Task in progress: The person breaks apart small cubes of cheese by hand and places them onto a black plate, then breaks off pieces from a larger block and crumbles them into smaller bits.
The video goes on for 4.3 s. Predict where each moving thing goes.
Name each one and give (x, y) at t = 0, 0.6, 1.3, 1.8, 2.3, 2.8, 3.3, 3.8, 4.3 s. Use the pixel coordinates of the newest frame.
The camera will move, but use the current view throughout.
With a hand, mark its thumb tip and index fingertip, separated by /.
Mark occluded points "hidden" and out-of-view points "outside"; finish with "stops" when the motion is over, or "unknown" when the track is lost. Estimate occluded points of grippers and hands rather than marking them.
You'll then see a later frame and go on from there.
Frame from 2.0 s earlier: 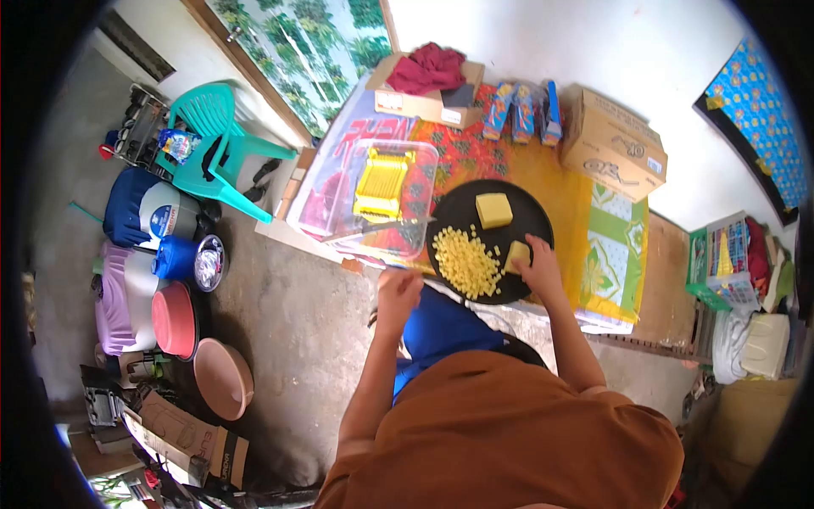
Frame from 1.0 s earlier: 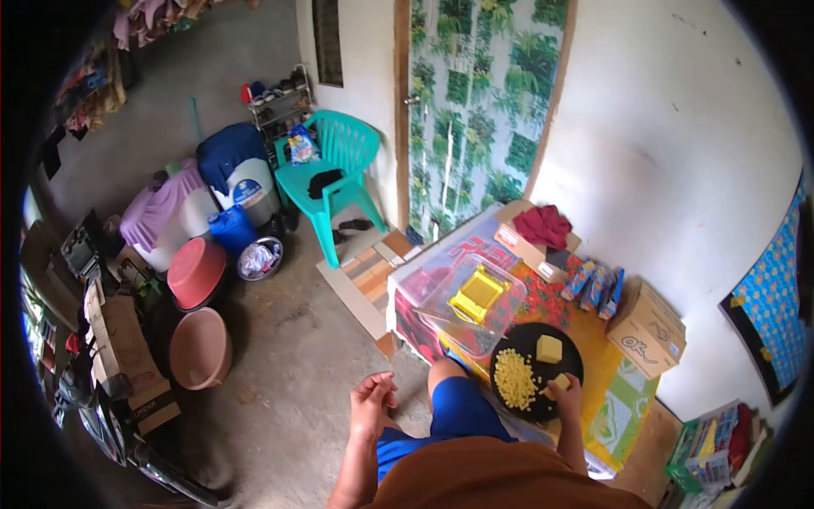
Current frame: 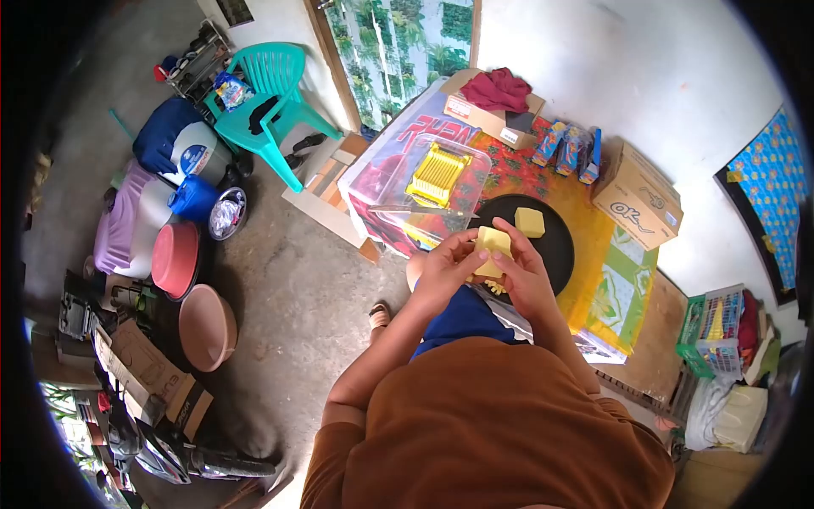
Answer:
pre-cut yellow cheese block: (491, 251) (528, 240) (522, 242) (493, 263) (486, 268) (479, 267) (497, 267) (504, 262) (506, 261)
small yellow cheese chunk: hidden hidden hidden (515, 262) (512, 267) (541, 266) (551, 260) stops
left hand: (483, 251)/(482, 234) (525, 234)/(527, 236) (514, 231)/(517, 234) (498, 243)/(506, 247) (495, 247)/(500, 256) (472, 241)/(490, 247) (494, 242)/(510, 253) (507, 245)/(516, 246) (515, 249)/(518, 256)
right hand: (498, 253)/(497, 221) (531, 238)/(532, 229) (532, 240)/(527, 227) (515, 259)/(511, 245) (520, 257)/(508, 251) (534, 271)/(544, 253) (506, 256)/(510, 242) (537, 248)/(539, 234) (527, 259)/(532, 240)

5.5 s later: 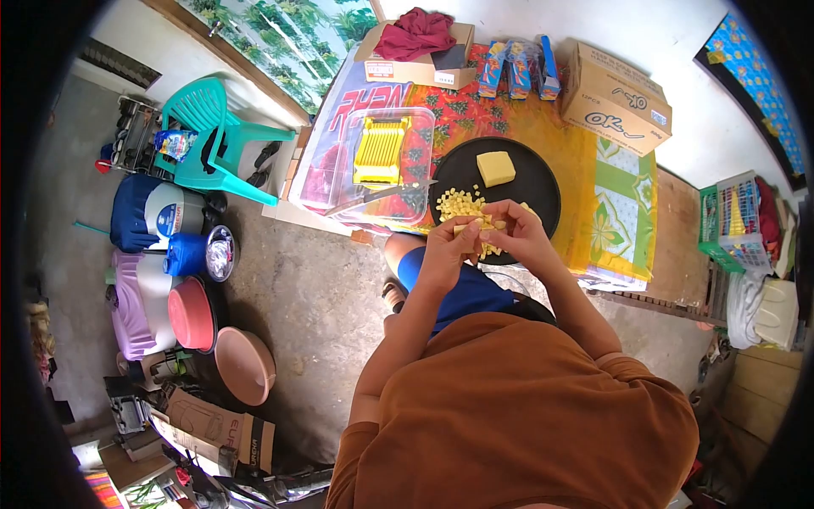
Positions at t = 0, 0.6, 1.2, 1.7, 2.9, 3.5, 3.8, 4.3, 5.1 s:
left hand: (474, 223)/(481, 222) (470, 225)/(481, 229) (463, 222)/(481, 229) (455, 219)/(477, 221) (473, 226)/(480, 226) (474, 229)/(478, 231) (469, 230)/(471, 229) (469, 234)/(465, 219) (476, 241)/(474, 232)
right hand: (487, 231)/(486, 215) (485, 235)/(481, 223) (486, 235)/(483, 224) (497, 240)/(499, 226) (495, 232)/(490, 217) (493, 235)/(489, 222) (499, 235)/(495, 225) (502, 233)/(497, 221) (487, 238)/(483, 225)

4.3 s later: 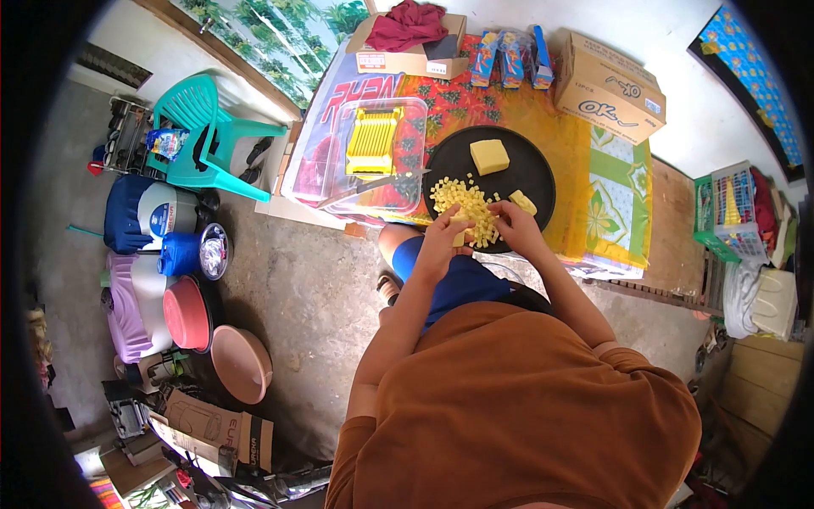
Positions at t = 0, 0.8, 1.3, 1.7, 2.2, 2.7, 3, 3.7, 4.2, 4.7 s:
pre-cut yellow cheese block: (459, 234) (468, 228) (459, 232) (456, 233) (474, 230) (479, 230) (474, 231) (470, 234) (468, 233) hidden
left hand: (464, 222)/(459, 207) (471, 228)/(469, 219) (462, 222)/(458, 218) (458, 222)/(456, 216) (472, 229)/(473, 223) (479, 230)/(479, 224) (469, 221)/(473, 218) (478, 219)/(481, 222) stops
right hand: (497, 221)/(492, 208) (482, 225)/(478, 213) (488, 243)/(490, 234) (497, 235)/(497, 228) (487, 225)/(484, 212) (490, 224)/(487, 214) (498, 215)/(489, 210) (495, 223)/(487, 212) (491, 224)/(487, 214) (498, 217)/(494, 216)

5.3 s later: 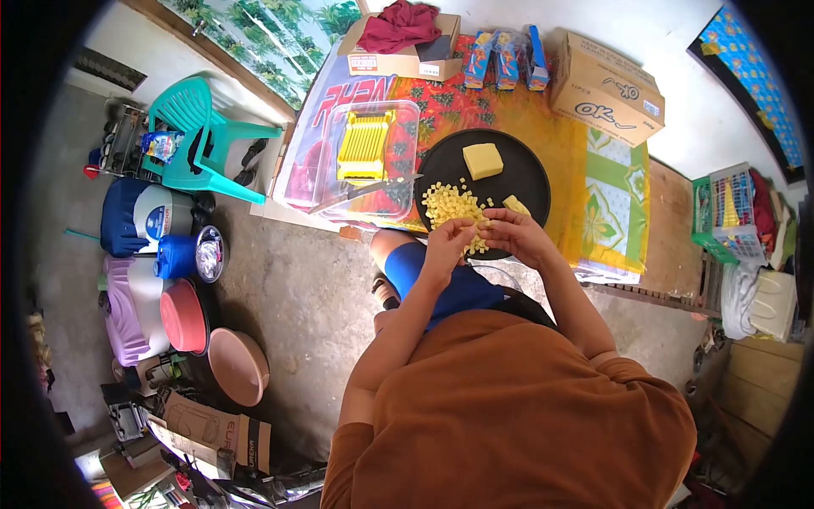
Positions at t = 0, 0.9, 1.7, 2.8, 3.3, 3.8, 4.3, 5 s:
right hand: (495, 219)/(486, 214) (488, 230)/(480, 227) (487, 234)/(479, 231) (491, 222)/(485, 219) (480, 232)/(476, 227) (478, 232)/(479, 225) (479, 230)/(478, 217) (475, 229)/(474, 219)

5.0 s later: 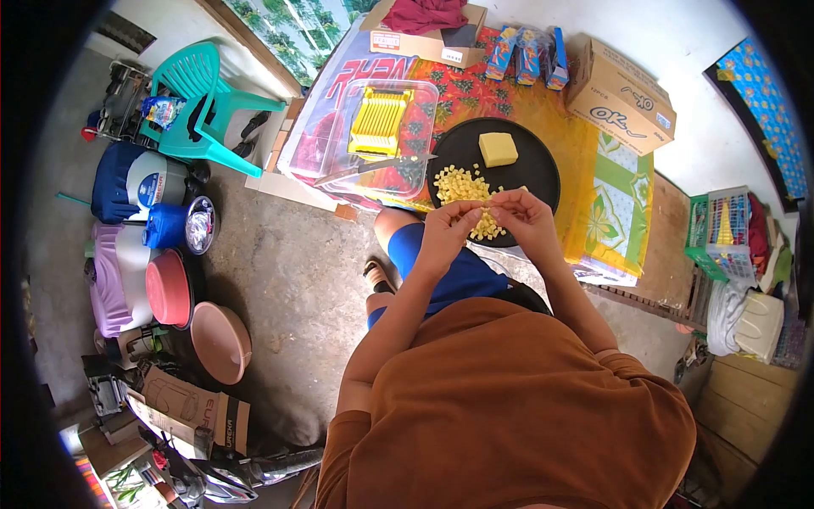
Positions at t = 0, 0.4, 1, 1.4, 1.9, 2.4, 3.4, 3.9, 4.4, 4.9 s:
pre-cut yellow cheese block: hidden hidden hidden hidden hidden (461, 233) (494, 214) (503, 212) (507, 225) (507, 223)
left hand: (479, 212)/(482, 207) (479, 212)/(483, 208) (471, 221)/(479, 213) (472, 223)/(478, 214) (477, 224)/(483, 223) (459, 199)/(480, 211) (479, 218)/(482, 218) (479, 215)/(487, 216) (490, 226)/(483, 221) (488, 222)/(484, 217)
right hand: (496, 210)/(495, 201) (494, 210)/(493, 200) (486, 217)/(484, 201) (482, 218)/(479, 204) (484, 231)/(477, 212) (506, 205)/(502, 194) (505, 210)/(497, 203) (513, 205)/(502, 198) (497, 214)/(498, 223) (502, 206)/(503, 219)

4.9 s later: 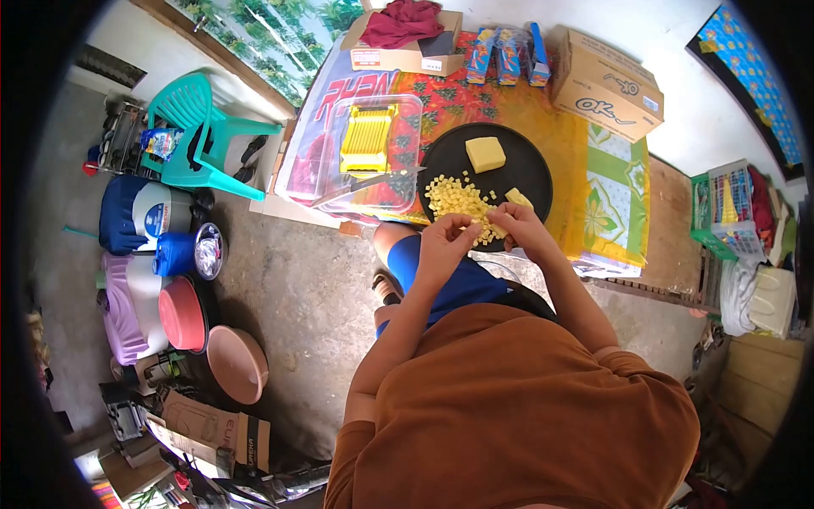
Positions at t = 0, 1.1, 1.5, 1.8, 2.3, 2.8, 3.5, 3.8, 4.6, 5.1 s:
pre-cut yellow cheese block: (497, 228) (502, 236) (499, 229) (495, 233) (495, 234) (497, 234) (487, 215) (485, 208) (474, 203) (465, 201)
left hand: (476, 229)/(473, 225) (477, 230)/(483, 221) (473, 228)/(475, 220) (476, 228)/(478, 220) (479, 228)/(478, 220) (468, 224)/(473, 220) (456, 221)/(459, 220) (469, 226)/(468, 222) stops
right hand: (490, 212)/(493, 224) (491, 219)/(487, 230) (492, 213)/(490, 224) (486, 218)/(483, 227) (483, 218)/(481, 230) (485, 218)/(480, 227) (498, 209)/(483, 205) (498, 205)/(484, 199) (491, 199)/(472, 194) (484, 200)/(469, 191)

